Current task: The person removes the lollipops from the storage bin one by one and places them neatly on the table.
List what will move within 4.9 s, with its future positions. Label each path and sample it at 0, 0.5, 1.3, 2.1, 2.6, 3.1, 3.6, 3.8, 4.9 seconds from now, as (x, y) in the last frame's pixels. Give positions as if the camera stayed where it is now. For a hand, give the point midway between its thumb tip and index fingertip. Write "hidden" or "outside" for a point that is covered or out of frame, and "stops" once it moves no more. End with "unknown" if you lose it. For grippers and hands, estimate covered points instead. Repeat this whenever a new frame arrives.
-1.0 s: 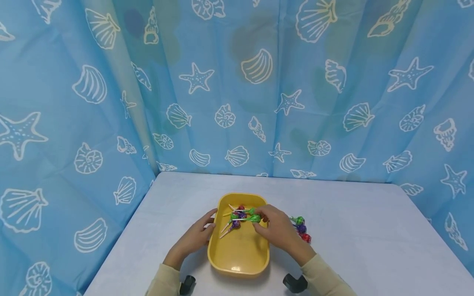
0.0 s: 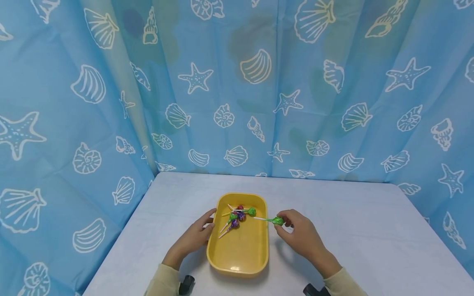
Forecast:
green lollipop: (276, 220) (287, 224) (301, 236) (302, 245) (303, 246) hidden hidden hidden hidden
right hand: (278, 219) (288, 222) (301, 234) (304, 244) (303, 244) (302, 239) (290, 228) (280, 223) (258, 211)

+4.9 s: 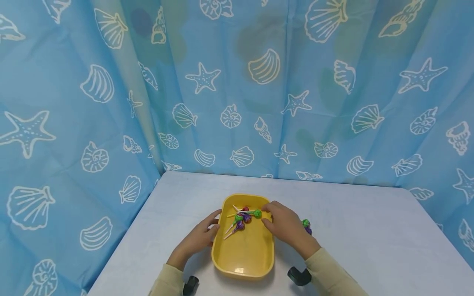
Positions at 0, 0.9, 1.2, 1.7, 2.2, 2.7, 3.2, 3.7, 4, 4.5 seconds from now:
green lollipop: (256, 214) (256, 214) (252, 213) (250, 213) (251, 215) (252, 215) (252, 213) (258, 215) (264, 217) (277, 220)
right hand: (264, 213) (260, 208) (260, 209) (259, 211) (261, 212) (256, 213) (254, 213) (262, 214) (266, 216) (279, 219)

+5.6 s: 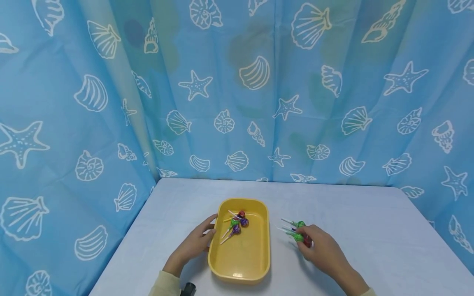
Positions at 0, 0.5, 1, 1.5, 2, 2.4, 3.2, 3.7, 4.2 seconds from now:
green lollipop: (297, 237) (301, 243) (307, 252) (306, 260) stops
right hand: (298, 235) (301, 241) (308, 250) (307, 259) (306, 261) (308, 260) (295, 239) (282, 230) (267, 225)

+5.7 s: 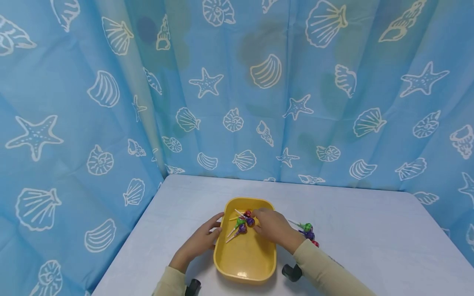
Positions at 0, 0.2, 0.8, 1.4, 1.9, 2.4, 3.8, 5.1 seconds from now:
purple lollipop: (250, 221) (250, 221) (249, 220) (249, 220) (250, 219) (255, 217) (288, 215) (327, 225)
right hand: (255, 221) (255, 220) (253, 220) (253, 220) (251, 218) (257, 217) (289, 215) (327, 225)

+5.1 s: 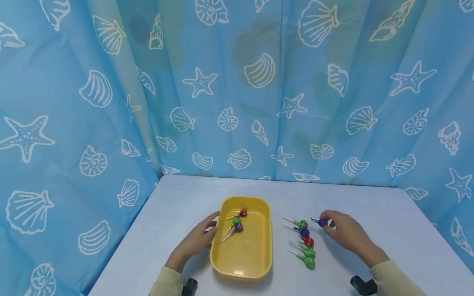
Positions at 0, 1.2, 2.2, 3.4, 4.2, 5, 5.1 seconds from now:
purple lollipop: (321, 222) (328, 232) stops
right hand: (321, 222) (328, 231) (319, 224) (285, 214) (264, 214) (247, 223) (246, 224)

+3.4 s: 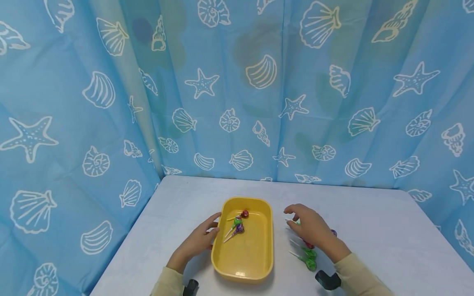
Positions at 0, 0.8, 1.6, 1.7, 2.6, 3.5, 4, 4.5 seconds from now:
purple lollipop: (239, 229) (239, 229) (239, 229) (239, 229) (240, 230) (245, 228) (253, 223) (264, 220)
right hand: (287, 215) (266, 215) (248, 224) (248, 225) (244, 229) (248, 228) (255, 223) (266, 220)

